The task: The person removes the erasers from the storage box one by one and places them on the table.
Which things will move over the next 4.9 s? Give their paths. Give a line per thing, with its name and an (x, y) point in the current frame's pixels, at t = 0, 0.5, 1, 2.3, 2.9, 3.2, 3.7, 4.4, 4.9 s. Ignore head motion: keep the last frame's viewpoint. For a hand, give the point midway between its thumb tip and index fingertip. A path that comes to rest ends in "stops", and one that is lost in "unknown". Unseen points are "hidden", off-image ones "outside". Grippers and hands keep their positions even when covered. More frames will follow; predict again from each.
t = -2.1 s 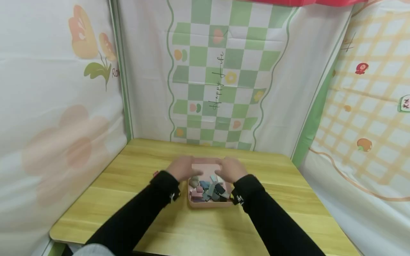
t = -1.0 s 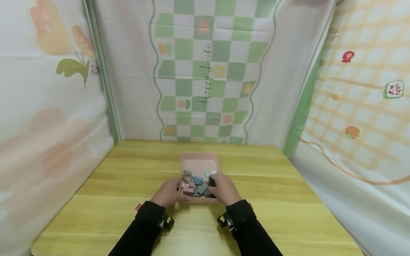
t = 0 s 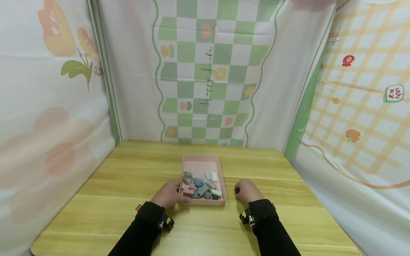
gray-green eraser: (203, 190) (203, 190) (203, 190) (210, 183) (243, 185) (251, 189) (248, 193) (250, 195) (251, 196)
right hand: (244, 196) (239, 185) (212, 193) (213, 185) (246, 187) (254, 193) (254, 195) (255, 188) (225, 187)

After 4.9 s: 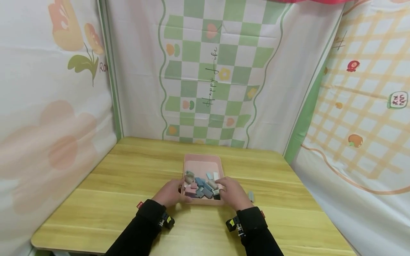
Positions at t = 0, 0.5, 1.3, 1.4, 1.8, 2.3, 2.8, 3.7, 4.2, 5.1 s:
beige eraser: (212, 184) (211, 184) (211, 184) (211, 184) (219, 178) (258, 181) (261, 194) (261, 196) stops
right hand: (225, 187) (213, 187) (214, 187) (214, 187) (222, 179) (262, 184) (269, 196) (233, 178) (211, 191) (211, 188)

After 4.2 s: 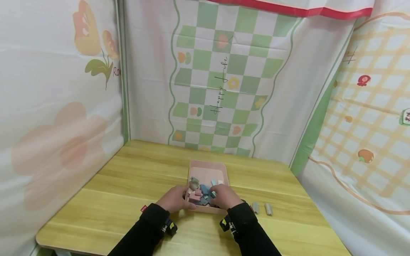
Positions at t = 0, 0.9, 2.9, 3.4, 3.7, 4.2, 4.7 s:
right hand: (216, 199) (217, 196) (280, 194) (233, 188) (215, 200) (211, 204) (214, 200)

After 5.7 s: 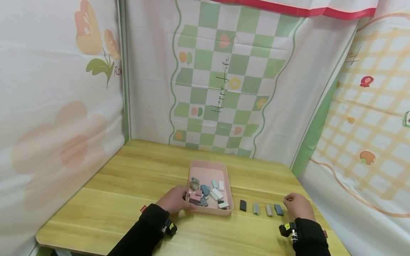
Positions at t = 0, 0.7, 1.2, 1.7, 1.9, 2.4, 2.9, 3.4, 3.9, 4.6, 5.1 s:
gray eraser: (286, 200) (290, 210) (295, 215) stops
pink eraser: hidden hidden hidden hidden hidden hidden hidden hidden (193, 192) (227, 189) (225, 199)
right hand: (292, 201) (298, 213) (259, 190) (208, 201) (204, 200) (206, 197) (202, 195) (200, 195) (202, 199) (234, 195) (232, 204)

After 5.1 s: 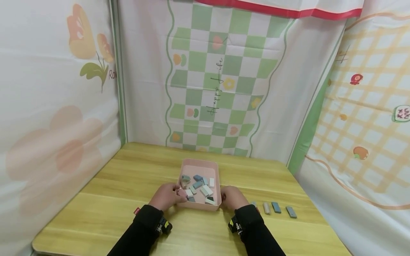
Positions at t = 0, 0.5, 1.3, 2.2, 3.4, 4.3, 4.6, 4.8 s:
pale mint eraser: (210, 202) (210, 202) hidden (205, 190) (239, 205) hidden hidden hidden
right hand: (229, 204) (223, 190) (214, 201) (211, 193) (246, 209) (243, 234) unknown

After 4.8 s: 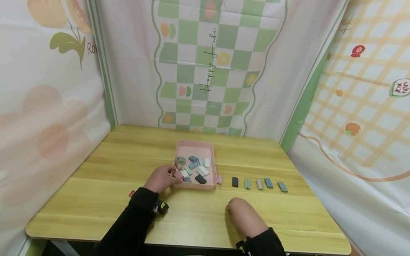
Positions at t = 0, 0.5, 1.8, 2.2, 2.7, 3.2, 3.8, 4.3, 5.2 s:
black eraser: (201, 179) (201, 179) (201, 179) (199, 178) (219, 171) (247, 197) (247, 207) (247, 209) hidden
right hand: (237, 215) (234, 211) (205, 182) (205, 182) (222, 176) (253, 195) (252, 204) (251, 203) (207, 177)

